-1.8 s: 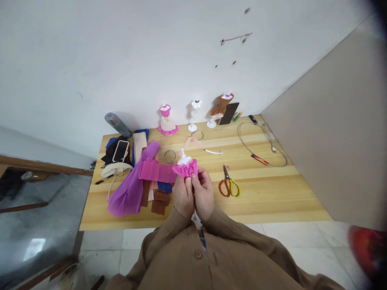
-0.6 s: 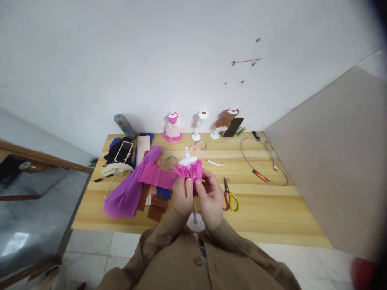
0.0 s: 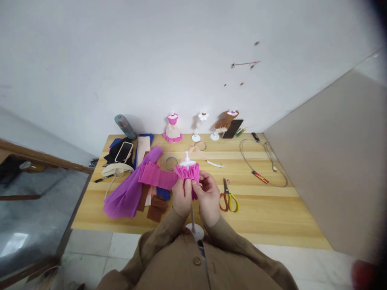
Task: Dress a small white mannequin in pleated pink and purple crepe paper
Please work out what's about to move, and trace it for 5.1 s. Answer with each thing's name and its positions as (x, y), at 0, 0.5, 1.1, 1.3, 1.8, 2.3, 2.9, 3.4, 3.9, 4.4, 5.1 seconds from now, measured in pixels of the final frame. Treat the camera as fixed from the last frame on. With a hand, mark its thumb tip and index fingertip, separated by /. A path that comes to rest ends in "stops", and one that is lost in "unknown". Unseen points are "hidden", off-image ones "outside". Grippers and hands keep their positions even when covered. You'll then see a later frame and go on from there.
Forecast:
small white mannequin on stand: (187, 164) (196, 159) (202, 152) (199, 152) (197, 153) (196, 156) (194, 156) (196, 158) (197, 158) (195, 157) (198, 158)
pleated pink crepe paper: (188, 172) (196, 170) (203, 164) (201, 165) (198, 167) (200, 170) (202, 172) (204, 174) (205, 173) (203, 172) (200, 171)
left hand: (187, 179)/(191, 183) (193, 174)/(195, 181) (197, 168)/(201, 172) (197, 170)/(200, 171) (197, 172)/(198, 175) (196, 174)/(195, 179) (194, 173)/(197, 176) (195, 175)/(197, 180) (196, 177)/(196, 181) (195, 176)/(193, 182) (198, 177)/(196, 184)
right hand: (193, 179)/(197, 173) (201, 177)/(206, 182) (213, 177)/(208, 178) (211, 176)/(206, 178) (211, 179)/(206, 180) (206, 178)/(209, 184) (211, 178)/(214, 183) (209, 179)/(211, 187) (208, 177)/(208, 175) (212, 179)/(209, 182) (211, 177)/(208, 175)

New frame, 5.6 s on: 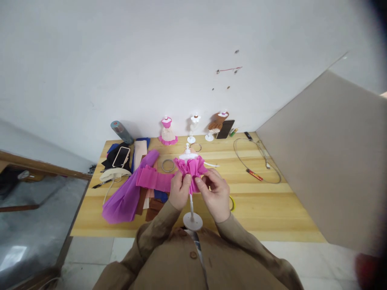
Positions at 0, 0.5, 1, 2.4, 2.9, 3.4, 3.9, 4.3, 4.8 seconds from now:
pleated pink crepe paper: (191, 169) (193, 169) (195, 172) (199, 176) stops
right hand: (197, 177)/(195, 174) (200, 174)/(198, 179) (201, 175)/(200, 178) (208, 176)/(209, 169) (206, 177)/(206, 176) (202, 178)/(209, 187) (200, 177)/(206, 187) stops

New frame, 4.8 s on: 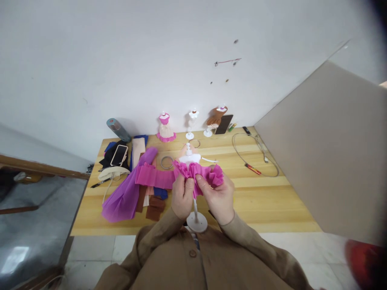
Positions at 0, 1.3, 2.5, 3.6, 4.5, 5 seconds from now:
pleated pink crepe paper: (197, 172) (196, 173) (191, 174) (192, 177) stops
right hand: (197, 174)/(204, 182) (195, 175)/(197, 178) (195, 179)/(198, 187) (195, 183)/(199, 192) (193, 183)/(198, 192) (193, 183)/(195, 191)

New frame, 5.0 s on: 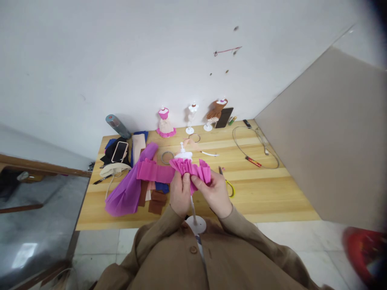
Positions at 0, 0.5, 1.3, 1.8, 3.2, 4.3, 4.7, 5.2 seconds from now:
right hand: (194, 175)/(195, 183) (198, 177)/(199, 180) (197, 174)/(199, 181) (198, 173)/(203, 182) (201, 175)/(203, 179) (200, 170)/(202, 175) (200, 174)/(198, 172) (199, 172)/(197, 168)

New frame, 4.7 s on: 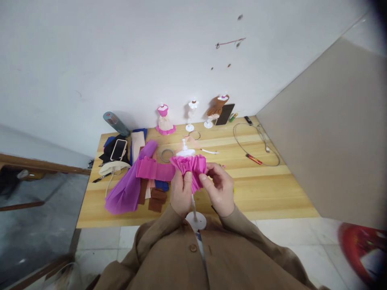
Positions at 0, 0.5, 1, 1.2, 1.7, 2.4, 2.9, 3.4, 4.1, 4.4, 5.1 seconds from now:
small white mannequin on stand: (186, 153) (187, 152) (186, 153) (186, 153) (188, 153) (188, 154) (186, 155) (184, 153) (185, 152) (185, 150) (187, 145)
left hand: (188, 170)/(190, 170) (189, 170)/(191, 168) (189, 170)/(190, 172) (189, 170)/(190, 171) (188, 171)/(191, 171) (190, 171)/(193, 172) (190, 172)/(192, 171) (189, 168)/(191, 170) (189, 169)/(191, 171) (189, 167)/(192, 167) (192, 162)/(194, 164)
right hand: (200, 174)/(198, 172) (199, 171)/(197, 168) (200, 171)/(200, 174) (199, 170)/(201, 175) (198, 170)/(199, 169) (198, 171)/(201, 173) (196, 171)/(200, 174) (199, 168)/(201, 175) (200, 167)/(203, 173) (200, 167)/(201, 166) (202, 162)/(202, 165)

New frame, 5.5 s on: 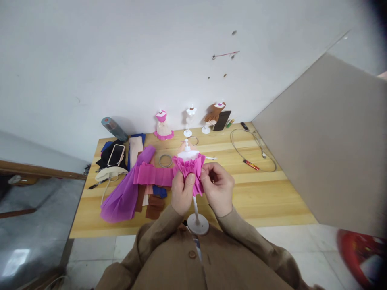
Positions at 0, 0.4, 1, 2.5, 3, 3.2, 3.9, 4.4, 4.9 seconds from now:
right hand: (201, 170)/(201, 175) (202, 172)/(199, 174) (199, 171)/(199, 171) (199, 176)/(204, 182) (199, 173)/(201, 179) (199, 173)/(201, 179) (196, 173)/(199, 177) (196, 173)/(199, 179) (192, 178)/(200, 182)

